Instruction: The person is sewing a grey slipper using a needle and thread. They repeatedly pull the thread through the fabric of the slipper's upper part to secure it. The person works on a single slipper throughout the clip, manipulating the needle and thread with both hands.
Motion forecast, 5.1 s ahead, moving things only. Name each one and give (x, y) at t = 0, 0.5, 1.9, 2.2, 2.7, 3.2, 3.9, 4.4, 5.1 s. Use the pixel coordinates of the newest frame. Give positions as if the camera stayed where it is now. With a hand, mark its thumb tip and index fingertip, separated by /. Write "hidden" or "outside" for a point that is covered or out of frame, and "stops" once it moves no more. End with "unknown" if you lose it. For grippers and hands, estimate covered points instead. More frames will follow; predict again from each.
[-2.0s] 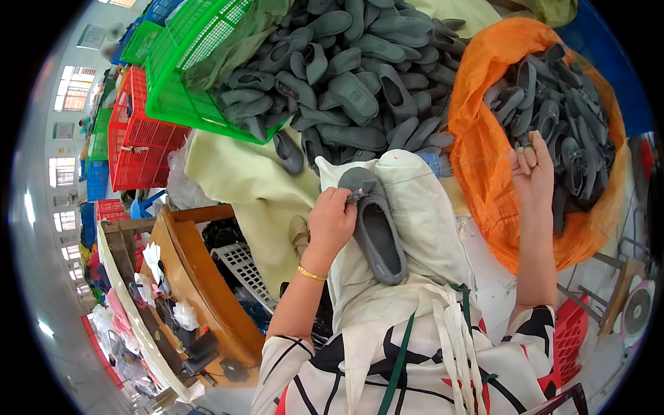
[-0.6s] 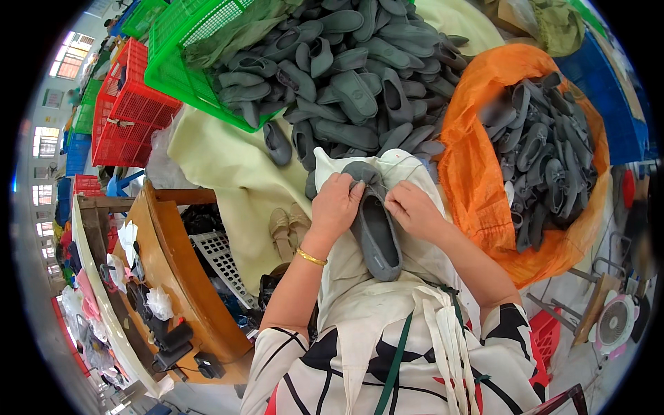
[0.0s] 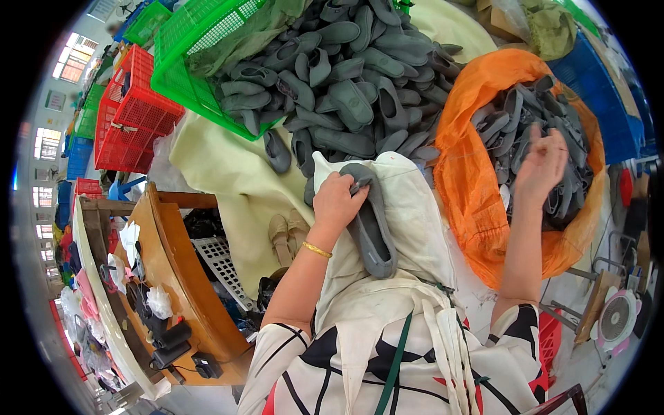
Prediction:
sewing needle with grey thread: (533, 136) (544, 124) (363, 185) (371, 189) (382, 209) (479, 176) (506, 142) (384, 176) (376, 184)
left hand: (367, 189)/(350, 191) (367, 189)/(354, 192) (355, 185)/(348, 189) (360, 184)/(349, 190) (360, 182)/(349, 189) (359, 183)/(348, 189) (361, 187)/(349, 192) (362, 185)/(358, 181) (358, 182)/(355, 184)
right hand: (551, 138)/(551, 133) (539, 132)/(547, 119) (368, 187)/(374, 187) (376, 194)/(381, 192) (386, 214)/(390, 213) (492, 171)/(484, 171) (507, 146)/(511, 135) (391, 182)/(392, 177) (384, 193)/(382, 187)

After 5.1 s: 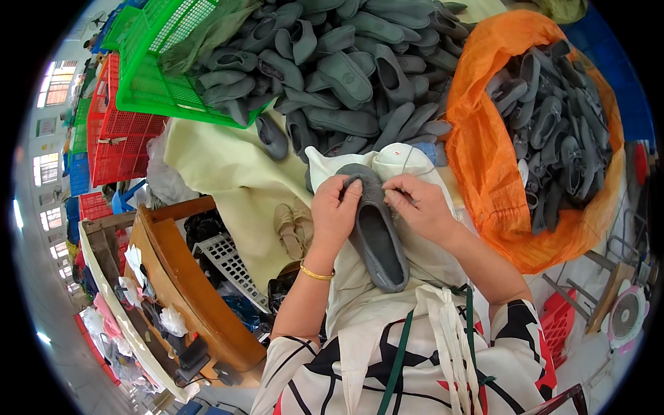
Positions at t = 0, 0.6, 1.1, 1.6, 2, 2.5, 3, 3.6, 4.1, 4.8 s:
sewing needle with grey thread: (380, 187) (366, 196) (365, 197) (363, 195) (363, 196) (364, 195) (365, 215) (377, 187) (381, 136) (381, 126)
left hand: (359, 184)/(356, 185) (350, 182)/(353, 189) (350, 182)/(354, 188) (348, 184)/(351, 188) (348, 184)/(351, 188) (348, 183)/(351, 188) (349, 184)/(351, 188) (351, 185)/(352, 189) (354, 204)/(350, 193) (353, 211)/(350, 201)
right hand: (391, 198)/(387, 190) (376, 201)/(378, 198) (377, 201)/(376, 197) (371, 197)/(373, 194) (373, 201)/(374, 198) (372, 199)/(373, 196) (370, 218)/(373, 218) (391, 196)/(384, 183) (383, 143)/(381, 155) (398, 115)/(399, 132)

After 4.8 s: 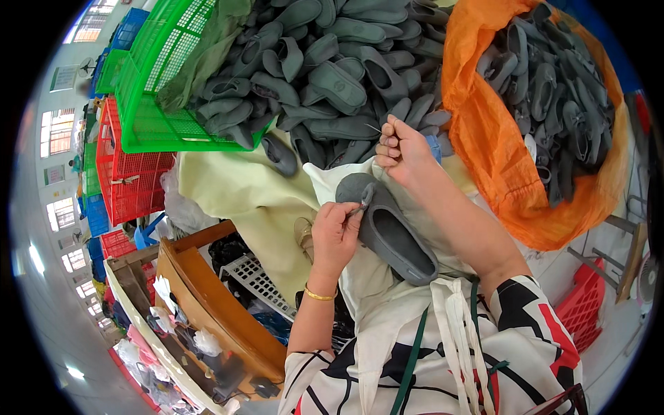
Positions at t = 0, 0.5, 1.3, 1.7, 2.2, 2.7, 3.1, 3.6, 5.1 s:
grey slipper with bow: (387, 229) (389, 231) (401, 263) (407, 252) (390, 244) (386, 241) (404, 228) (406, 218) (401, 237)
sewing needle with grey thread: (375, 129) (400, 146) (462, 228) (498, 225) (417, 249) (399, 237) (423, 230) (443, 179) (439, 194)
left hand: (361, 217)/(357, 207) (369, 205)/(365, 189) (394, 266)/(388, 260) (404, 243)/(408, 237) (414, 249)/(415, 242) (414, 248)/(413, 239) (402, 225)/(398, 213) (397, 211)/(400, 201) (395, 205)/(392, 208)
right hand: (389, 115)/(392, 132) (405, 140)/(407, 166) (484, 218)/(471, 225) (499, 228)/(499, 223) (423, 261)/(426, 255) (408, 234)/(410, 226) (430, 234)/(438, 224) (452, 170)/(446, 198) (453, 180)/(457, 212)

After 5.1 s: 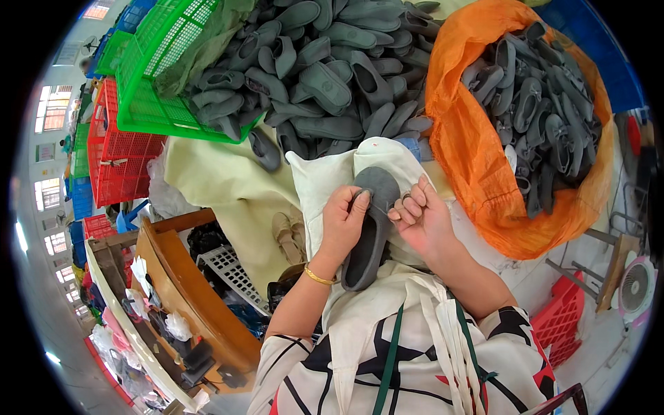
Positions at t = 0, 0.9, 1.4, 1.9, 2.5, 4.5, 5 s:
sewing needle with grey thread: (409, 186) (410, 190) (420, 199) (430, 248) (379, 216) (544, 120) (428, 174)
left hand: (366, 195)/(363, 199) (372, 221)/(382, 206) (370, 220)/(371, 202) (374, 212)/(376, 220) (372, 224)/(368, 226) (367, 212)/(361, 207) (360, 208)/(362, 207)
right hand: (424, 174)/(426, 204) (428, 178)/(426, 203) (428, 217)/(421, 207) (435, 260)/(432, 246) (395, 229)/(396, 224) (542, 119)/(543, 114) (440, 184)/(435, 174)

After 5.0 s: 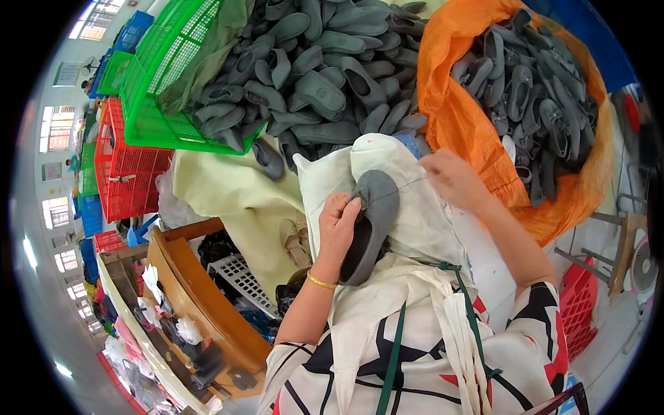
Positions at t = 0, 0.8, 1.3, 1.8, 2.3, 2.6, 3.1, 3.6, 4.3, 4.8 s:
sewing needle with grey thread: (420, 166) (405, 157) (410, 154) (426, 210) (406, 222) (395, 229) (367, 217) (516, 155) (545, 141) (622, 142)
left hand: (357, 203)/(359, 202) (381, 213)/(376, 212) (378, 211)/(375, 212) (375, 213)/(365, 229) (374, 216)/(377, 220) (375, 223)/(373, 226) (368, 218)/(371, 221) (377, 223)/(376, 221) (374, 212)/(370, 212) (374, 207)/(370, 207)
right hand: (433, 174)/(427, 165) (416, 151)/(413, 163) (424, 148)/(425, 167) (427, 218)/(431, 220) (440, 263)/(432, 252) (408, 235)/(406, 228) (381, 220)/(379, 216) (537, 143)/(534, 148) (567, 141)/(564, 146) (632, 129)/(626, 133)

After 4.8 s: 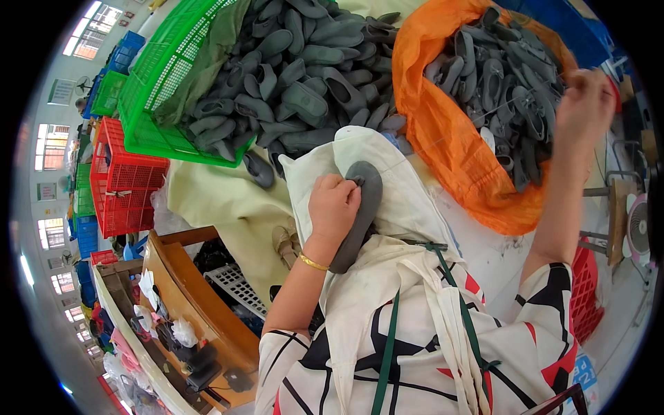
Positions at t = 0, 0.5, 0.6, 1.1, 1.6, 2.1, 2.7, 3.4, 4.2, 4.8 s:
sewing needle with grey thread: (566, 81) (378, 188) (377, 189) (377, 189) hidden hidden hidden hidden hidden hidden
small metal thread snips: (419, 244) (419, 244) (419, 244) (425, 247) (388, 193) (354, 187) (350, 187) (367, 179) (356, 179) (354, 190)
right hand: (577, 69)/(571, 74) (394, 196)/(396, 189) (412, 210)/(417, 201) (444, 254)/(445, 246) (394, 203)/(394, 209) (364, 197)/(372, 187) (362, 195)/(371, 190) (370, 192)/(376, 181) (363, 190)/(364, 181) (368, 200)/(370, 185)

